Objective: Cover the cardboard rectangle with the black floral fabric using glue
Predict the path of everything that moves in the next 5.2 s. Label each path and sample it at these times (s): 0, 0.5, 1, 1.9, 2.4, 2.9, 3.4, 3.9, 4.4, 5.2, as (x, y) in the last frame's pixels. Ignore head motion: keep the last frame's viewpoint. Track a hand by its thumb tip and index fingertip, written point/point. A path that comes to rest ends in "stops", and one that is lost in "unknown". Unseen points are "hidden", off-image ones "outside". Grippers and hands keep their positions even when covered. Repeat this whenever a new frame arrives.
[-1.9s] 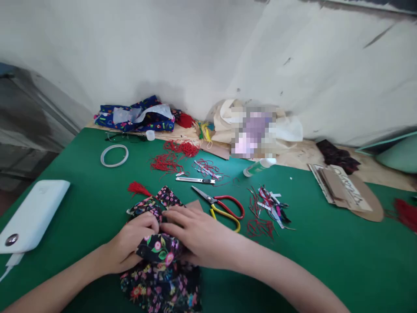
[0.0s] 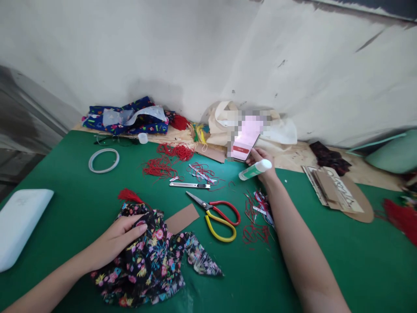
left hand: (151, 225)/(159, 223) (151, 226)/(157, 229) (152, 227)/(160, 222) (151, 228)/(159, 223) (151, 226)/(158, 225) (150, 227)/(160, 222) (150, 224)/(157, 225) (150, 222)/(153, 232) (150, 228)/(156, 229) (151, 227)/(156, 228)
right hand: (248, 147)/(247, 151) (252, 147)/(251, 152) (256, 148)/(262, 141) (250, 151)/(258, 137) (250, 151)/(258, 137) (250, 151)/(260, 137) (253, 143)/(252, 135) (261, 143)/(257, 133) (256, 144)/(263, 135) unknown

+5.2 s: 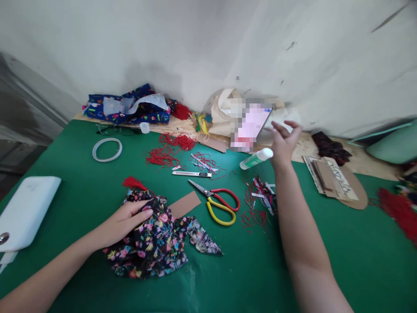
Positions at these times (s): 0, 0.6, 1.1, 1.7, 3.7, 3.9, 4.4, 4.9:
black floral fabric: (152, 238) (145, 247) (149, 255) (155, 246) (155, 243) (153, 253) (148, 232) (148, 232)
small red tassel: (134, 183) (134, 183) (134, 183) (134, 183) hidden hidden (162, 241) (165, 250)
left hand: (156, 211)/(161, 213) (129, 233)/(140, 234) (146, 261)/(158, 259) (156, 248)/(166, 241) (118, 183)/(124, 183) (150, 220)/(155, 217) (170, 243)/(172, 229) (169, 244)/(174, 239)

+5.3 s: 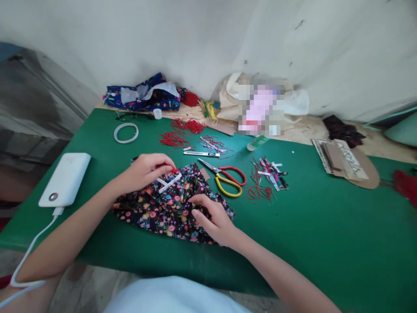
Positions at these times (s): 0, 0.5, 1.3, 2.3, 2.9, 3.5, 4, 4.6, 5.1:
black floral fabric: (169, 203) (167, 202) (161, 196) (153, 187) (154, 182) (160, 208) (155, 213) (145, 219) (146, 215)
small red tassel: (163, 174) (146, 148) (142, 147) stops
left hand: (171, 165)/(173, 168) (154, 152)/(155, 149) unknown
right hand: (194, 209)/(189, 202) (194, 210)/(188, 208) (217, 195)/(208, 193) (206, 208)/(203, 193) (215, 182)/(221, 186) (214, 226)/(227, 227) (207, 217)/(209, 218) (206, 254)/(182, 244) (210, 255)/(181, 243)

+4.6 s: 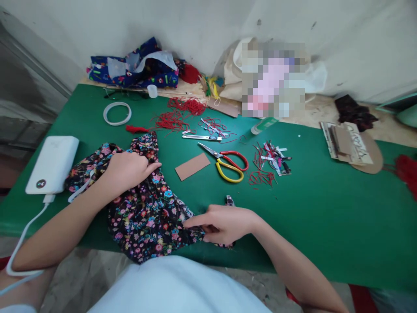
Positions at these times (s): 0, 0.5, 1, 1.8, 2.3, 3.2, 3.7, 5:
black floral fabric: (143, 205) (144, 202) (152, 203) (154, 204) (154, 205) (155, 205) (157, 204) (155, 197)
brown cardboard rectangle: (192, 166) (192, 166) (192, 166) (192, 171) (199, 174) (203, 183) (222, 181) (188, 204)
left hand: (160, 163)/(139, 172) (147, 137)/(143, 149) (159, 149)/(162, 151) (171, 174)/(176, 155) (171, 175)/(176, 155) (171, 176)/(177, 155) (168, 185)/(181, 168) (139, 152)/(131, 155)
right hand: (206, 237)/(182, 228) (209, 238)/(180, 227) (224, 235)/(199, 221) (194, 176)/(192, 160) (196, 179)/(204, 171) (204, 195)/(208, 200) (219, 185)/(232, 200) (196, 213)/(200, 221)

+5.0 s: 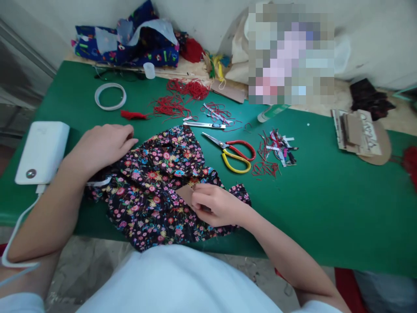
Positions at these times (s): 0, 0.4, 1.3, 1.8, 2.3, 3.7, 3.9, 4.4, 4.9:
black floral fabric: (155, 188) (155, 188) (157, 183) (155, 187) (162, 195) stops
brown cardboard rectangle: (190, 196) (190, 205) (196, 190) (179, 147) (188, 145) (188, 149) stops
left hand: (137, 141)/(128, 144) (143, 138)/(138, 141) (153, 220)/(147, 222) (164, 233)/(149, 236) (178, 166)/(181, 147) (179, 177)/(183, 149) (179, 175)/(183, 149) stops
right hand: (197, 204)/(201, 212) (200, 216)/(203, 218) (200, 199)/(204, 196) (183, 156)/(181, 151) (196, 155)/(193, 157) (194, 165)/(192, 164) (193, 166)/(192, 164) (190, 168)/(191, 157) (188, 169)/(191, 158)

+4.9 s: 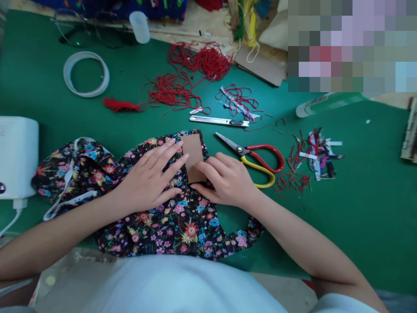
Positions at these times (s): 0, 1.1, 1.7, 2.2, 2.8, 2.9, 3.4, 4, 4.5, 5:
right hand: (192, 182)/(196, 167) (187, 185)/(189, 146) (188, 185)/(187, 147) (190, 186)/(192, 156) (196, 176)/(193, 157) (197, 173)/(194, 155) (198, 170)/(196, 152) (199, 168)/(196, 155) (202, 165)/(198, 144) (206, 164)/(198, 142)

